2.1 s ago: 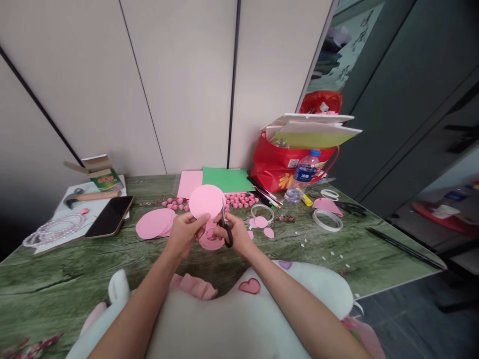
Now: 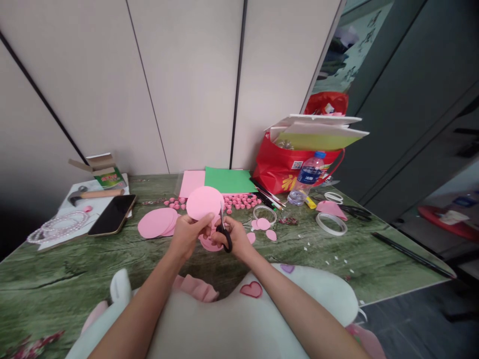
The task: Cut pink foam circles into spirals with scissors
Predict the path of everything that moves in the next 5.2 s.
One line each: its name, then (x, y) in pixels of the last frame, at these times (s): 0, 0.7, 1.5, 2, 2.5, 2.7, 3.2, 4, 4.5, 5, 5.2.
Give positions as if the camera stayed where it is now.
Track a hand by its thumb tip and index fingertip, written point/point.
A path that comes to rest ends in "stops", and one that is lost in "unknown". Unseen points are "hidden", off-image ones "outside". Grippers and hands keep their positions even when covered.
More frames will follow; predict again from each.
right hand: (210, 237)/(217, 227) (212, 236)/(219, 224) (213, 234)/(219, 226) (212, 236)/(220, 221) (212, 233)/(221, 215) (213, 232)/(221, 215) (211, 235)/(218, 218) (211, 237)/(220, 215) (212, 235)/(220, 218) (210, 239)/(217, 220) (212, 238)/(220, 215)

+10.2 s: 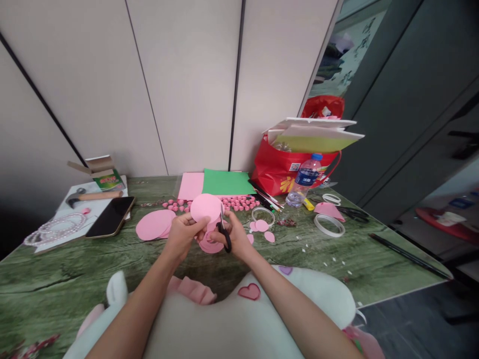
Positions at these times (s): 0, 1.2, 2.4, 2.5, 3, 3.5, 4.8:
right hand: (209, 238)/(218, 214) (206, 242)/(214, 219) (206, 242)/(214, 219) (206, 244)/(214, 219) (206, 241)/(214, 222) stops

